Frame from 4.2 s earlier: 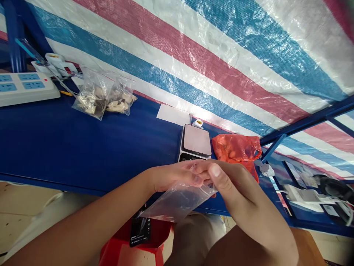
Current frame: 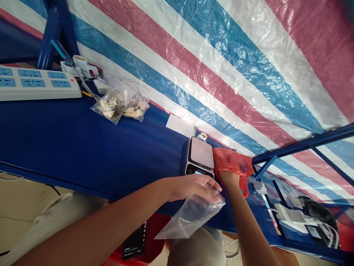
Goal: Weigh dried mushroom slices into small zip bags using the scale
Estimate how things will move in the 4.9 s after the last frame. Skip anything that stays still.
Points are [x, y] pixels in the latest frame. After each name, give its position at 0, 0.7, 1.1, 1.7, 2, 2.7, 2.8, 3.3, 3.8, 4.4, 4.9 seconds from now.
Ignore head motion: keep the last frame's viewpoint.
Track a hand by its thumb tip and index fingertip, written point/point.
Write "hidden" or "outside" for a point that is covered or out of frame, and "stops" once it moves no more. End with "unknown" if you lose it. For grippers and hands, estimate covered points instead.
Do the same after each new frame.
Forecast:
clear zip bag: [191, 214] [193, 213] [192, 214] [192, 215] [192, 213] [191, 212] [191, 212] [190, 212] [189, 211] [205, 196] [205, 152]
handful of dried mushroom slices: hidden hidden [248, 190] [214, 177] [213, 181] [212, 172] [212, 172] [186, 219] [186, 220] [197, 202] [201, 148]
left hand: [221, 203]/[221, 193] [221, 203]/[221, 192] [222, 199]/[220, 188] [223, 210]/[225, 191] [225, 208]/[223, 189] [224, 203]/[222, 188] [225, 202]/[222, 189] [225, 203]/[223, 192] [220, 190]/[220, 179] [195, 149]/[202, 158] [181, 139]/[179, 147]
right hand: [219, 162]/[222, 158] [231, 157]/[233, 159] [245, 172]/[245, 177] [217, 160]/[217, 167] [220, 169]/[217, 177] [218, 171]/[215, 156] [220, 172]/[215, 156] [222, 182]/[216, 161] [226, 183]/[221, 176] [240, 185]/[237, 183] [233, 156]/[231, 156]

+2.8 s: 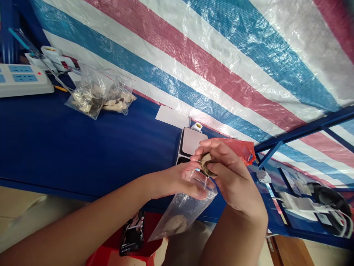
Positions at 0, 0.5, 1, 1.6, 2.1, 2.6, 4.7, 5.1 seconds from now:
clear zip bag: [184, 208] [184, 208] [183, 207] [199, 190] [200, 143] [121, 104] stops
handful of dried mushroom slices: [207, 165] [179, 215] [180, 217] [190, 197] [195, 140] [121, 111] stops
left hand: [211, 200]/[212, 184] [211, 202]/[213, 187] [206, 186]/[211, 173] [182, 141]/[191, 150] [164, 129]/[161, 139] [169, 131]/[164, 139] [172, 150]/[173, 150] [172, 147]/[176, 150]
right hand: [209, 165]/[201, 147] [210, 176]/[200, 152] [210, 178]/[204, 170] [230, 179]/[226, 177] [229, 145]/[228, 145] [237, 153]/[233, 152] [158, 102]/[162, 105] [184, 112]/[183, 120]

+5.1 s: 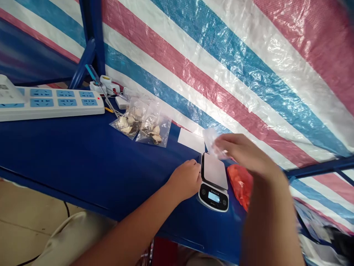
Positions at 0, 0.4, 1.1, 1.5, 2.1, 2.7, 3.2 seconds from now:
clear zip bag: [215, 143] [221, 214] [218, 232] [222, 232] [224, 237] [227, 241] [223, 234]
left hand: [198, 174]/[199, 176] [215, 158]/[214, 169] [248, 211]/[251, 243] [249, 216]/[247, 213] [247, 226]/[247, 218] [252, 223]/[249, 216] [245, 220]/[242, 209]
right hand: [217, 146]/[215, 153] [247, 224]/[236, 230] [233, 215]/[236, 235] [272, 192]/[256, 196] [233, 204]/[220, 216] [227, 207]/[225, 222] [271, 199]/[275, 200]

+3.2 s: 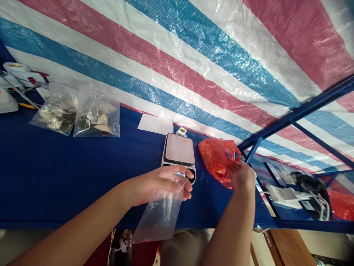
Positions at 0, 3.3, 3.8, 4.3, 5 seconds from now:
clear zip bag: [161, 209] [162, 205] [164, 209] [173, 206] [168, 203]
handful of dried mushroom slices: hidden hidden [249, 191] [229, 187] [196, 180]
left hand: [183, 188]/[192, 179] [181, 172]/[181, 169] [186, 198]/[192, 176] [195, 245]/[207, 193] [194, 226]/[200, 188]
right hand: [235, 163]/[239, 162] [227, 154]/[227, 158] [243, 186]/[240, 190] unknown

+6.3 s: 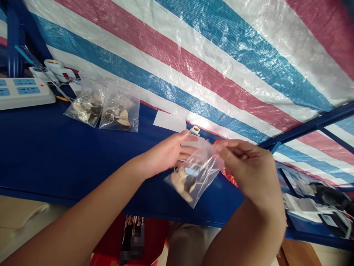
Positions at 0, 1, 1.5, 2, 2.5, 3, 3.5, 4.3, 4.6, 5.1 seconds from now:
clear zip bag: [194, 172] [203, 149] stops
red plastic carrier bag: [227, 164] [227, 164] [227, 164] [227, 164] [227, 164] [227, 164] [227, 164] [227, 164] [227, 164] [235, 161]
handful of dried mushroom slices: [184, 183] [195, 140] stops
pale dried mushroom slice: hidden [234, 163] [230, 162] [226, 160] [224, 160] [205, 152] stops
left hand: [191, 132]/[197, 143] [174, 127]/[170, 131] [176, 129]/[172, 133] [175, 130]/[172, 133] [175, 131]/[173, 135] [175, 131]/[174, 135] [166, 122]/[151, 135] [169, 126]/[144, 139] [164, 121]/[153, 138] [169, 132]/[154, 145]
right hand: [216, 146]/[214, 147] [232, 157]/[233, 155] [226, 156]/[228, 155] [222, 159]/[224, 154] [223, 158]/[227, 161] [225, 155]/[222, 155] [249, 150]/[253, 162] [234, 146]/[239, 158] [232, 146]/[232, 157] [247, 160]/[260, 164]

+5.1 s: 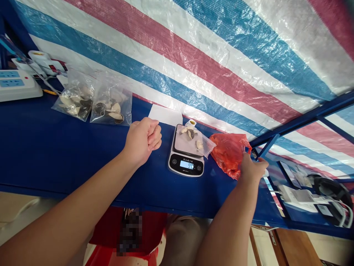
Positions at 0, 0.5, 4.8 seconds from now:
red plastic carrier bag: [230, 153] [229, 153] [233, 168]
left hand: [159, 124]/[143, 137] [158, 121]/[146, 136] [169, 127]/[166, 131]
right hand: [243, 153]/[256, 156] [240, 154]/[246, 154] [230, 168]/[229, 168]

